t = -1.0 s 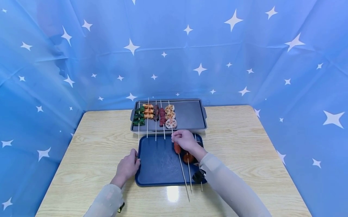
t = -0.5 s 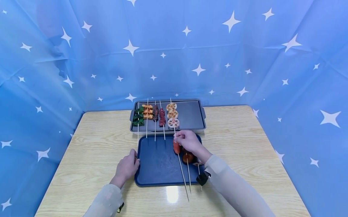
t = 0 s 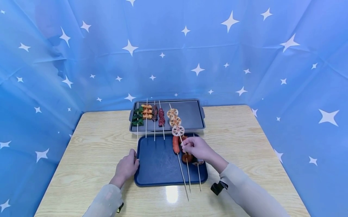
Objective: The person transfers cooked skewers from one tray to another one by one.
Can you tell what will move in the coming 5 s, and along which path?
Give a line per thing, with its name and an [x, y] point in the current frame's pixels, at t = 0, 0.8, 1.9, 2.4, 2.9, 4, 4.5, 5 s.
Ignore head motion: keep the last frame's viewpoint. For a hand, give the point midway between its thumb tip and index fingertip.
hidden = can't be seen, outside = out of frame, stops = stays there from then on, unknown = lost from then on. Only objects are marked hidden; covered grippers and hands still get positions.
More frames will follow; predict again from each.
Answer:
lotus root skewer: [175, 122] [183, 146] [174, 150] [171, 153] stops
right hand: [187, 148] [207, 172] [187, 180] [179, 184] [175, 184] [178, 184] [178, 184] [180, 171]

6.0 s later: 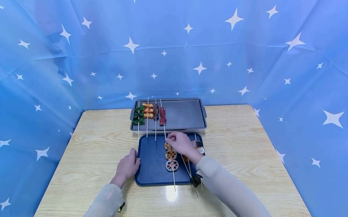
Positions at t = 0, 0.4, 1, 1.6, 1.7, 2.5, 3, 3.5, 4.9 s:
red meat skewer: [163, 117] [163, 117] [163, 116] [163, 117] [163, 117] [166, 119] [169, 128] [170, 142] [165, 156]
right hand: [171, 139] [170, 136] [168, 134] [168, 136] [168, 136] [172, 142] [175, 155] [179, 173] [171, 183]

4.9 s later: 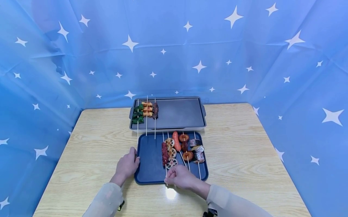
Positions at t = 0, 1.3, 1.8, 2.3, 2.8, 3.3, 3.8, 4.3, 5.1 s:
left hand: [141, 157] [141, 157] [142, 157] [142, 157] [142, 157] [142, 157] [142, 157] [133, 140] [159, 137]
right hand: [170, 182] [166, 183] [173, 174] [193, 158] [211, 150] [209, 155] stops

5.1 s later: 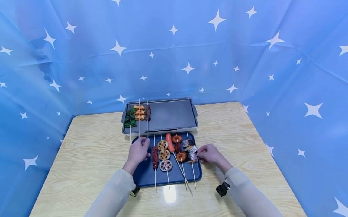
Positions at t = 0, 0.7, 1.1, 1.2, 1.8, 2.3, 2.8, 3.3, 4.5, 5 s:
dark brown meat skewer: [148, 113] [150, 113] [153, 115] [154, 117] [163, 128] [155, 138] [147, 150] [145, 152] [152, 151] [151, 151]
left hand: [152, 139] [155, 134] [156, 140] [156, 143] [156, 159] [147, 173] [138, 184] [140, 186] [153, 185] [148, 173]

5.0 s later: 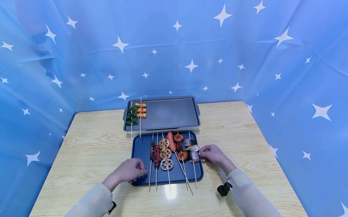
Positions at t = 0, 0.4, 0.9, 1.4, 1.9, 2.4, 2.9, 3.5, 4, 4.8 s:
yellow grilled tofu skewer: [141, 110] [141, 110] [141, 110] [141, 110] [141, 110] [147, 112] [148, 113] [152, 129] [138, 144] [134, 145]
left hand: [149, 172] [145, 150] [143, 138] [145, 134] [146, 132] [149, 134] [146, 140] [132, 154] [113, 165] [113, 171]

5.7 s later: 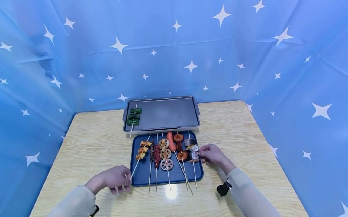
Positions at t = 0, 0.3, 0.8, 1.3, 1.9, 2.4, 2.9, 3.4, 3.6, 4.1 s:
left hand: [134, 184] [142, 188] [144, 189] [141, 175] [130, 137] [134, 135] [135, 134] [136, 135] [136, 135] [133, 135]

